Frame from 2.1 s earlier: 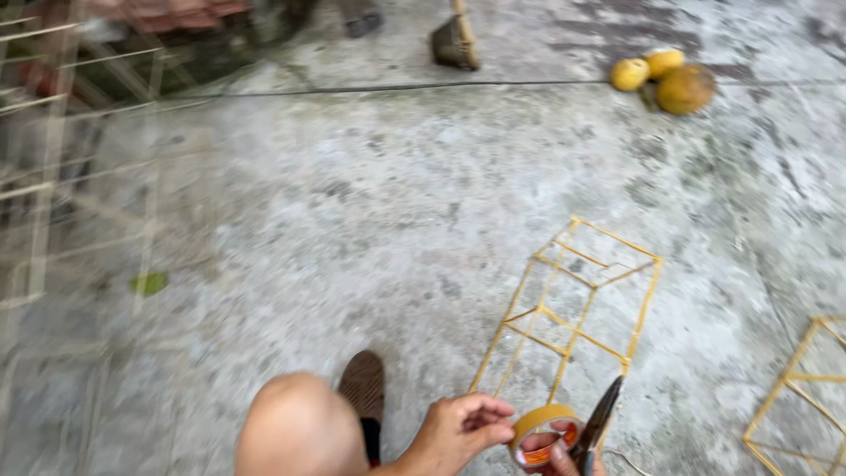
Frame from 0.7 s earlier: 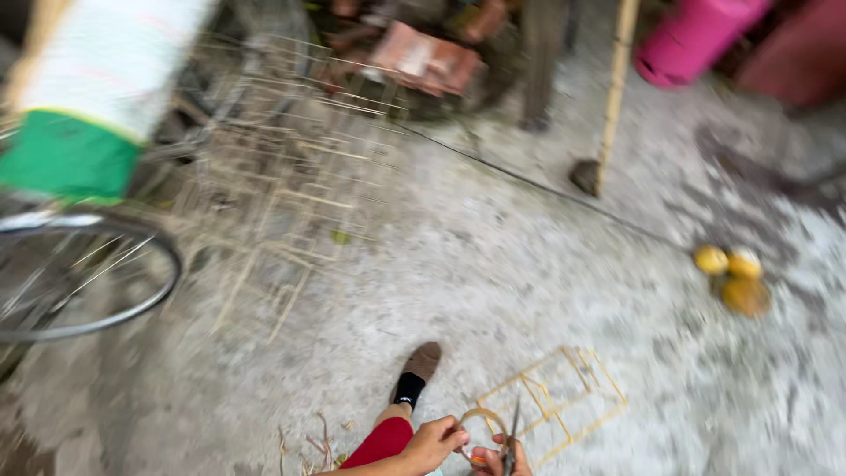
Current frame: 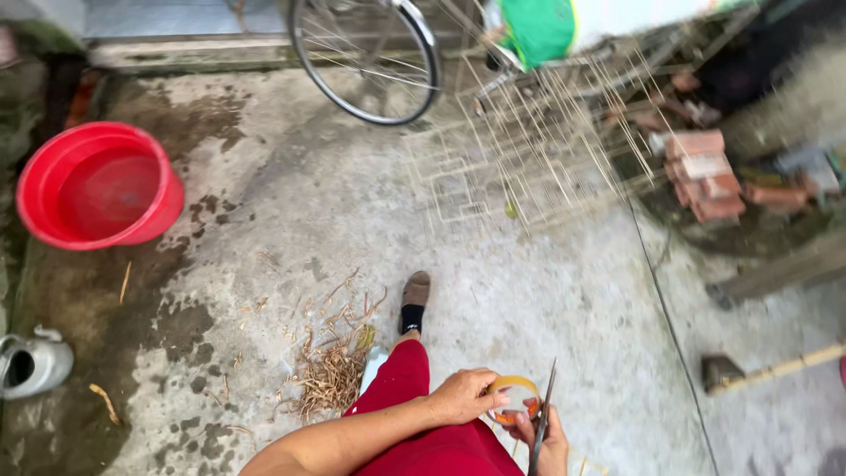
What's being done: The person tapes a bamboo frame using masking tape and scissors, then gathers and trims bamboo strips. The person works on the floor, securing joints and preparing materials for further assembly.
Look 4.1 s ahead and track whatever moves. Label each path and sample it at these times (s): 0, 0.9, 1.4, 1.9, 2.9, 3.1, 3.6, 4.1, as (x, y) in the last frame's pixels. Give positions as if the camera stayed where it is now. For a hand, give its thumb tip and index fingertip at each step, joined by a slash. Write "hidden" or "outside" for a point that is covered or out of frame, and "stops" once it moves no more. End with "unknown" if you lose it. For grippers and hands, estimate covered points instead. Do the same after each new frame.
roll of yellow masking tape: (513, 401) (403, 98) (307, 62) outside outside outside outside outside
black metal scissors: (542, 420) (428, 104) (334, 58) outside outside outside outside outside
right hand: (515, 404)/(523, 391) (410, 103)/(414, 97) (316, 63)/(317, 58) outside outside outside outside outside

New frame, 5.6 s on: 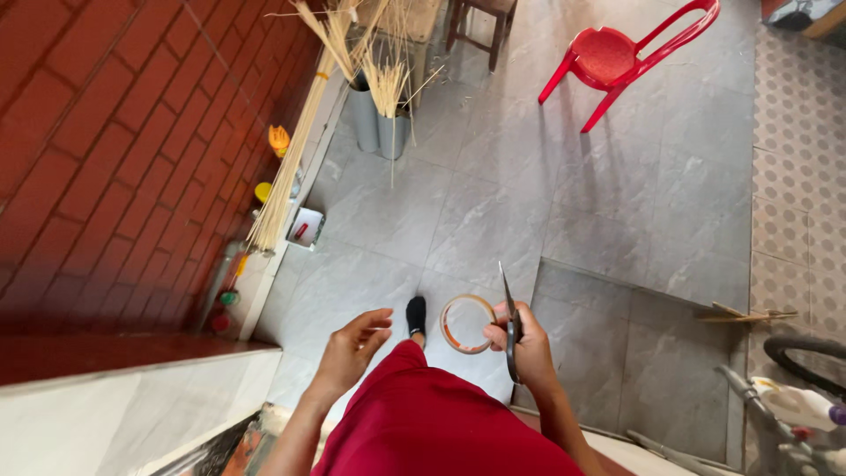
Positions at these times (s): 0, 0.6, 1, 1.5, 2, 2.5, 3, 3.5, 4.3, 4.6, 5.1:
roll of yellow masking tape: (468, 324) (568, 172) (595, 77) outside outside outside outside outside stops
black metal scissors: (512, 324) (617, 128) (640, 13) outside outside outside outside outside outside outside outside
bunch of thin bamboo strips: hidden hidden hidden (389, 16) (389, 16) (389, 16) (389, 16) (389, 16) outside outside outside
left hand: (387, 332)/(388, 310) (498, 130)/(501, 123) (537, 24)/(535, 21) outside outside outside outside outside outside outside outside
right hand: (487, 328)/(497, 311) (594, 125)/(602, 124) (621, 14)/(627, 12) outside outside outside outside outside outside outside outside

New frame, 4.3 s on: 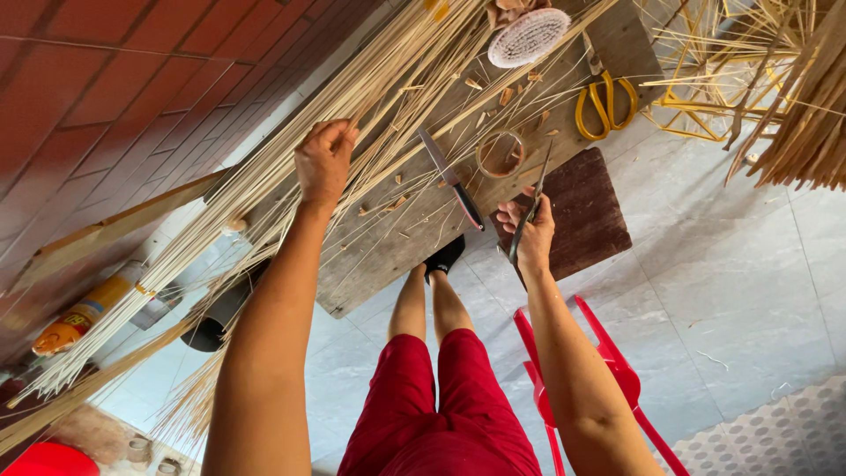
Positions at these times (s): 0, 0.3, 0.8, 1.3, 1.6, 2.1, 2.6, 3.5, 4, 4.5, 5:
black metal scissors: (533, 205) (532, 190) (522, 130) (504, 126) (498, 137) (559, 204) (618, 353) (558, 393) (608, 423) (585, 456) outside
bunch of thin bamboo strips: (403, 79) (420, 91) (470, 89) (476, 97) (477, 107) (489, 142) (317, 235) (428, 286) (523, 217) (508, 206) (499, 246)
dark brown wooden stool: (568, 218) (568, 218) (568, 218) (568, 218) (568, 218) (568, 218) (568, 218) (568, 218) (568, 218) (531, 249) (474, 356)
red plastic chair: (601, 390) (601, 390) (601, 390) (601, 390) (601, 390) (601, 390) (601, 390) (601, 390) (601, 390) (601, 390) (576, 450)
left hand: (355, 128)/(349, 122) (382, 161)/(385, 168) (429, 173)/(431, 168) (432, 175)/(432, 163) (436, 190)/(435, 179) (421, 309)/(434, 314) outside outside/(417, 472) (511, 305)/(498, 293) (524, 297)/(506, 297) (487, 399)/(472, 390)
right hand: (510, 201)/(524, 188) (512, 180)/(524, 172) (501, 109)/(522, 93) (486, 101)/(500, 87) (474, 120)/(487, 102) (543, 199)/(526, 160) (617, 329)/(609, 321) (557, 376)/(550, 372) (596, 409)/(603, 409) (574, 441)/(576, 437) outside

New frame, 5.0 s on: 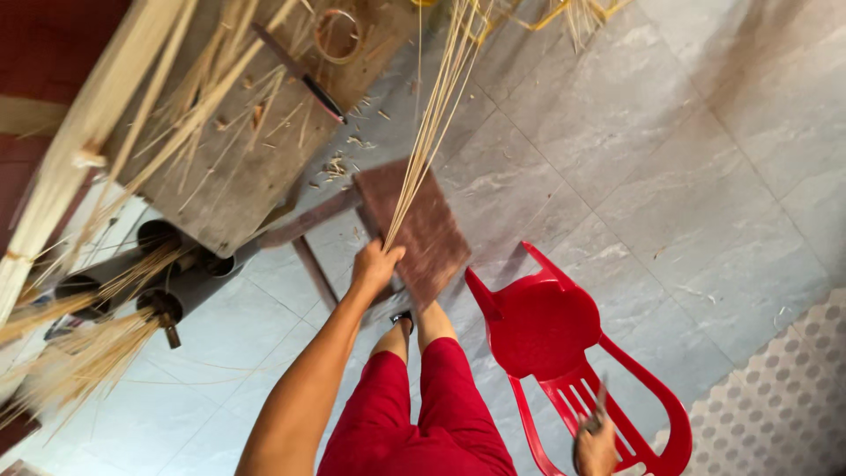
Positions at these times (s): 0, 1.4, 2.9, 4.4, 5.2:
black metal scissors: (596, 415) outside outside outside outside
bunch of thin bamboo strips: (426, 145) outside outside outside outside
dark brown wooden stool: (403, 238) outside outside outside outside
red plastic chair: (549, 337) (495, 467) outside outside outside
left hand: (404, 249)/(390, 251) outside outside outside outside
right hand: (580, 404)/(596, 406) outside outside outside outside

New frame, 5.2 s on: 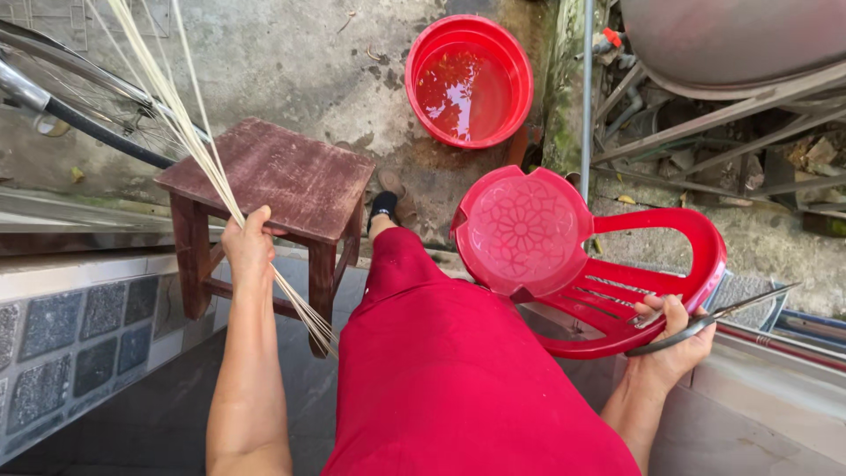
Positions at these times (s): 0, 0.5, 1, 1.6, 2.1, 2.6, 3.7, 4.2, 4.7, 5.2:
black metal scissors: (703, 321) (700, 285) (682, 134) outside outside outside outside outside outside outside
bunch of thin bamboo strips: (192, 139) (223, 118) (193, 96) (159, 57) (148, 37) (161, 11) outside outside outside outside
dark brown wooden stool: (268, 192) (287, 180) (262, 136) (241, 78) (258, 92) (258, 63) outside outside outside outside
red plastic chair: (542, 245) (542, 215) (530, 132) (489, 21) outside outside outside outside outside outside
left hand: (265, 205)/(262, 209) (280, 192)/(279, 198) (257, 147)/(259, 156) (248, 102)/(249, 112) (257, 98)/(258, 107) (258, 75)/(257, 82) outside outside outside outside
right hand: (674, 299)/(692, 306) (674, 263)/(688, 267) (652, 124)/(665, 120) outside outside outside outside outside outside outside

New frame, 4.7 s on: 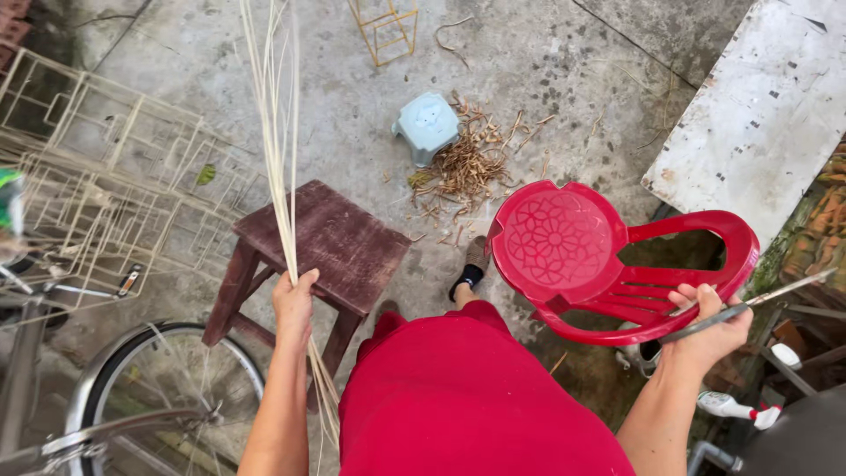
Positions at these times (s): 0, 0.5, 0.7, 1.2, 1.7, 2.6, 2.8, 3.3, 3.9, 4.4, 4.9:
black metal scissors: (738, 308) (766, 117) (757, 55) outside outside outside outside outside outside outside outside
bunch of thin bamboo strips: (279, 192) (343, 95) (360, 61) outside outside outside outside outside outside outside outside
dark brown wooden stool: (321, 254) (404, 146) (424, 110) (432, 12) outside outside outside outside outside outside outside
red plastic chair: (575, 249) (616, 157) (619, 109) (596, 2) outside outside stops
left hand: (319, 253)/(316, 258) (400, 160)/(396, 168) (419, 120)/(414, 128) (433, 31)/(432, 37) outside outside outside outside outside outside (345, 0)/(349, 5)
right hand: (710, 280)/(732, 284) (740, 99)/(758, 102) (734, 38)/(754, 39) outside outside outside outside outside outside outside outside

